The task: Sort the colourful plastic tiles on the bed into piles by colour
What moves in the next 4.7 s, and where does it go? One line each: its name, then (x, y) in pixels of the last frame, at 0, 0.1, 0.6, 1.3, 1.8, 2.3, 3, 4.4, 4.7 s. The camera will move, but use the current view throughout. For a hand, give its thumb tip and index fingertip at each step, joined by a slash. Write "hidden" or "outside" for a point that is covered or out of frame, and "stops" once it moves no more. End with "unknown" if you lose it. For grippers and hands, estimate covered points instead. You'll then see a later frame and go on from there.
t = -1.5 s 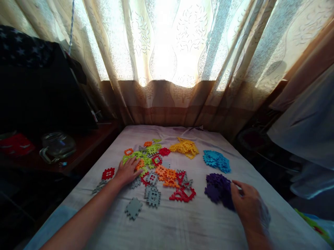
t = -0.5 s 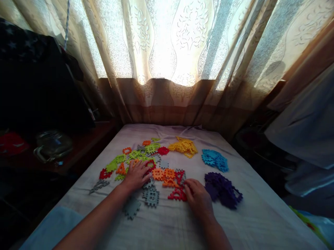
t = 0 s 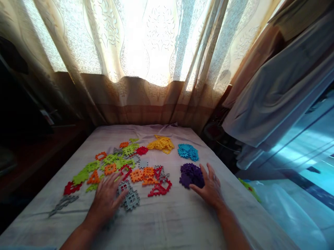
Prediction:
pile of purple tiles: (191, 176) (191, 176) (180, 169) (168, 164) stops
pile of mixed-colour tiles: (120, 174) (118, 174) (119, 173) (116, 179) (114, 182) (113, 186) (115, 190) (103, 191) (103, 191)
red square frame tile: (165, 186) (165, 186) (165, 186) (165, 186) (165, 186) (165, 186) (165, 186) (183, 194) (183, 197)
left hand: (125, 191)/(125, 176) (145, 192)/(145, 176) (165, 191)/(164, 175) (100, 178)/(96, 169) (87, 182)/(84, 177) (88, 180)/(85, 175) (83, 183)/(87, 178) (112, 222)/(115, 206) (113, 223)/(115, 207)
right hand: (191, 182)/(199, 165) (191, 185)/(196, 166) (179, 180)/(180, 163) (145, 158)/(146, 149) (122, 145)/(127, 142) (123, 158)/(125, 151) (152, 171)/(149, 166) (190, 187)/(188, 182) (154, 194)/(151, 185)

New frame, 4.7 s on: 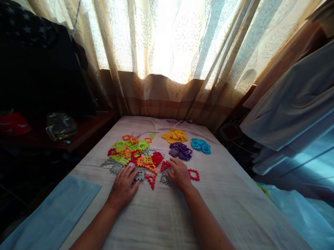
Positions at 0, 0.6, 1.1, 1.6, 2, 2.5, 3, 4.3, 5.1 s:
red lattice tile: (165, 166) (180, 162) (193, 173) (194, 173) hidden hidden hidden hidden hidden
red cut-out tile: (157, 158) (157, 158) (157, 158) (158, 156) (175, 158) (200, 168) (199, 170) hidden hidden
red solid square tile: hidden hidden hidden hidden (157, 157) (157, 157) (157, 158) (194, 171) hidden
red triangle tile: (151, 181) (151, 181) (151, 181) (151, 181) (151, 181) (151, 181) (151, 181) (151, 181) (182, 168)
right hand: (169, 169)/(166, 162) (180, 164)/(181, 161) (191, 165)/(189, 165) (159, 161)/(157, 157) (173, 161)/(172, 160) (199, 169)/(197, 170) (158, 161)/(160, 156) (159, 172)/(160, 173) (186, 170)/(186, 170)

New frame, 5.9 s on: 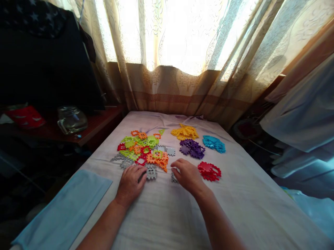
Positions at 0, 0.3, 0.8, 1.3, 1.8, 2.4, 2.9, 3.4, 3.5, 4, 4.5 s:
small red tile: (141, 161) (140, 162) (141, 156) (204, 162) hidden hidden hidden hidden hidden hidden hidden
red arch-window tile: (146, 151) (146, 151) (146, 151) (146, 151) (146, 151) (156, 149) (202, 164) hidden hidden hidden hidden
left hand: (145, 175)/(147, 170) (134, 170)/(135, 171) (133, 169)/(133, 170) (134, 168)/(134, 168) (143, 155)/(142, 151) (158, 150)/(157, 151) (199, 166)/(200, 160) (137, 147)/(138, 146) (126, 146)/(126, 145) (126, 148)/(121, 145) (122, 148)/(120, 140)
right hand: (174, 168)/(171, 169) (143, 165)/(143, 165) (143, 160)/(143, 161) (212, 163)/(207, 166) (219, 161)/(215, 160) (224, 159)/(219, 158) (222, 159)/(217, 158) (219, 160)/(214, 159) stops

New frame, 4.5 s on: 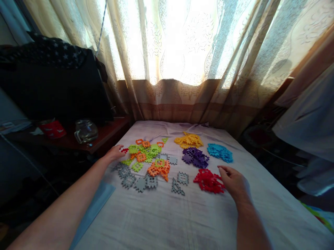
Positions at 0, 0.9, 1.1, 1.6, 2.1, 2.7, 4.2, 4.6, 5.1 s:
pile of red tiles: (209, 181) (207, 179) (205, 181) (217, 175) (227, 177) (246, 171) (247, 176) stops
grey triangle tile: (177, 188) (177, 188) (177, 188) (177, 188) (177, 188) (177, 188) (177, 188) (175, 183) (209, 177)
left hand: (126, 155)/(126, 148) (160, 174)/(160, 166) (151, 178)/(153, 171) (150, 177)/(152, 169) (150, 176)/(152, 168) (150, 176)/(151, 168) (152, 178)/(153, 171) (148, 175)/(149, 169) (149, 175)/(150, 169)
right hand: (221, 169)/(217, 169) (211, 176)/(208, 172) (210, 172)/(210, 166) (202, 180)/(200, 177) (208, 183)/(210, 176) (232, 170)/(230, 171) (188, 182)/(189, 178) (176, 188)/(176, 186) (215, 175)/(212, 174)

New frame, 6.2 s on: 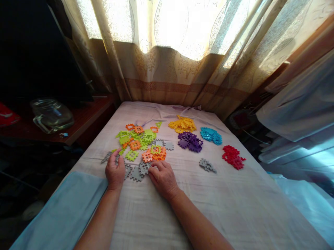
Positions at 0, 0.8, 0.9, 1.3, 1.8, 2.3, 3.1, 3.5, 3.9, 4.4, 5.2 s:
grey square window tile: (145, 168) (202, 162) (201, 162) (200, 162) (204, 164) hidden hidden hidden hidden hidden hidden
grey solid square tile: (169, 146) (169, 146) (169, 146) (169, 146) (170, 145) (199, 152) (206, 159) hidden hidden hidden hidden
grey toothed tile: hidden hidden hidden (160, 142) (160, 142) (160, 142) (160, 142) (163, 143) (181, 150) (199, 160) (199, 161)
lime green square frame tile: (157, 150) (157, 150) (157, 150) (157, 150) (157, 150) (157, 150) (157, 150) (157, 150) (157, 150) (157, 150) (164, 149)
right hand: (151, 172)/(148, 172) (210, 161)/(206, 160) (210, 161)/(206, 160) (203, 159)/(200, 156) (169, 151)/(167, 143) (198, 155)/(201, 151) (173, 148)/(167, 145) (167, 148)/(164, 147) (184, 149)/(181, 150) (205, 154)/(202, 154) (151, 144)/(154, 142)

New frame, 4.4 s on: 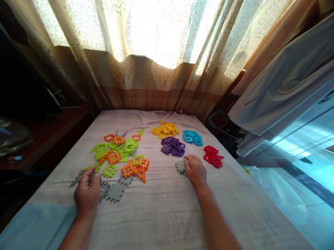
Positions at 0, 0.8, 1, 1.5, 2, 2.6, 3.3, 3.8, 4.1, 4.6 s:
grey cut-out tile: hidden (133, 156) (134, 156) (147, 151) (189, 160) hidden hidden hidden hidden hidden
lime green square frame tile: (138, 160) (147, 159) (149, 159) (154, 158) (158, 168) stops
small grey tile: hidden hidden hidden hidden hidden hidden hidden (125, 148) (123, 149) (141, 150)
right hand: (186, 159)/(184, 159) (132, 155)/(136, 152) (134, 154)/(136, 151) (150, 155)/(148, 155) (193, 162)/(192, 160) (141, 159)/(139, 155) (130, 152)/(132, 153) (126, 149)/(127, 149) (127, 150)/(127, 151) (143, 154)/(142, 155)

